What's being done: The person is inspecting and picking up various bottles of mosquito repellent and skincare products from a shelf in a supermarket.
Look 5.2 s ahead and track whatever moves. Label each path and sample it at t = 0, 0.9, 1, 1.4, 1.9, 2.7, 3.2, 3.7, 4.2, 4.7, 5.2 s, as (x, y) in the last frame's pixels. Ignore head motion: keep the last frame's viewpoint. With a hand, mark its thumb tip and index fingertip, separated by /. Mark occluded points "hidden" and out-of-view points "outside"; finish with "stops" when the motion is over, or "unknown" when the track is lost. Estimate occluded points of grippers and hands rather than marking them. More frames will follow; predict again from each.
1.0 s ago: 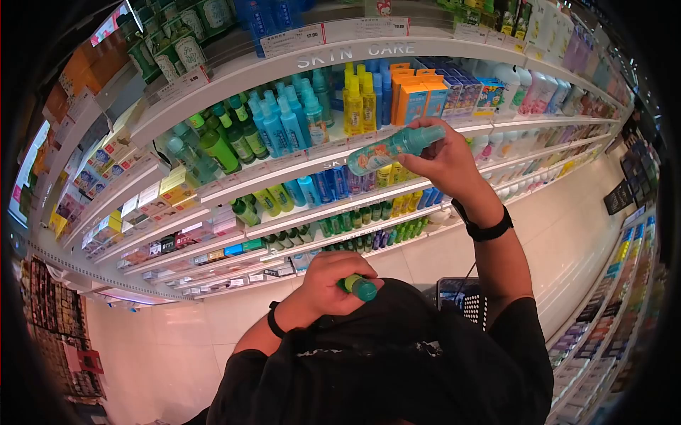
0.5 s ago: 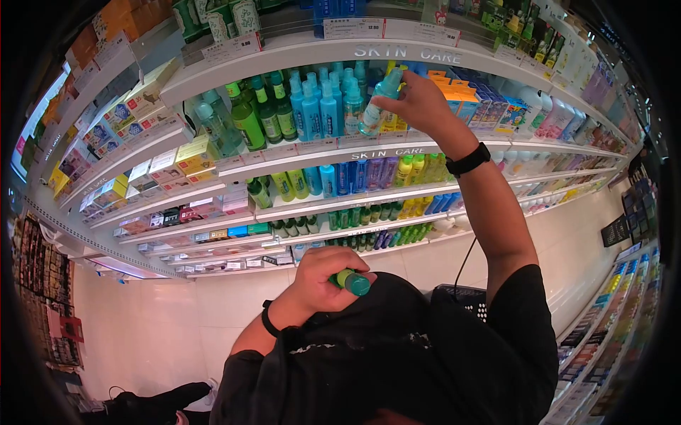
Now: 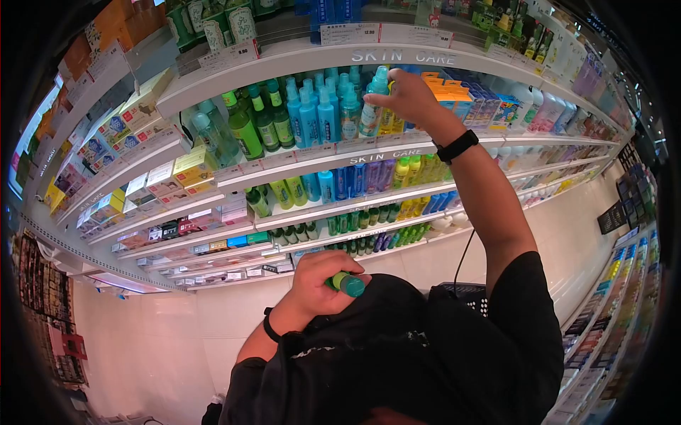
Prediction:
green glass bottle with lime label and dark green cap: (343, 282) (346, 276) (342, 275) (334, 253) (342, 238) (409, 185) (400, 180) (385, 196) (374, 209) (368, 220) (270, 171)
left hand: (367, 279)/(359, 273) (370, 271)/(365, 266) (370, 271)/(365, 266) (359, 252)/(355, 247) (339, 231)/(340, 230) (404, 223)/(404, 187) (414, 238)/(419, 208) (402, 235)/(407, 213) (395, 256)/(390, 239) (382, 273)/(373, 241) (280, 260)/(282, 236)
right hand: (369, 99)/(391, 86) (363, 107)/(376, 86) (363, 107)/(376, 87) (363, 99)/(372, 93) (370, 208)/(361, 187) (415, 249)/(402, 210) (426, 244)/(418, 183) (400, 257)/(398, 202) (425, 214)/(410, 189) (379, 185)/(362, 174) (270, 115)/(278, 125)

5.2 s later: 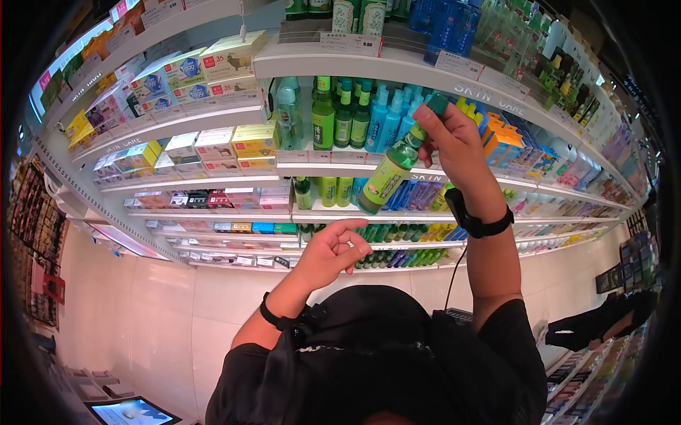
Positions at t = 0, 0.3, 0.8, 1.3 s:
green glass bottle with lime label and dark green cap: (400, 158) (377, 121) (357, 114) (361, 120)
left hand: (363, 247)/(366, 224) (321, 262)/(321, 239) (288, 264)/(289, 249) (286, 264)/(287, 251)
right hand: (422, 110)/(417, 120) (384, 95)/(386, 98) (358, 89)/(367, 96) (343, 98)/(361, 102)

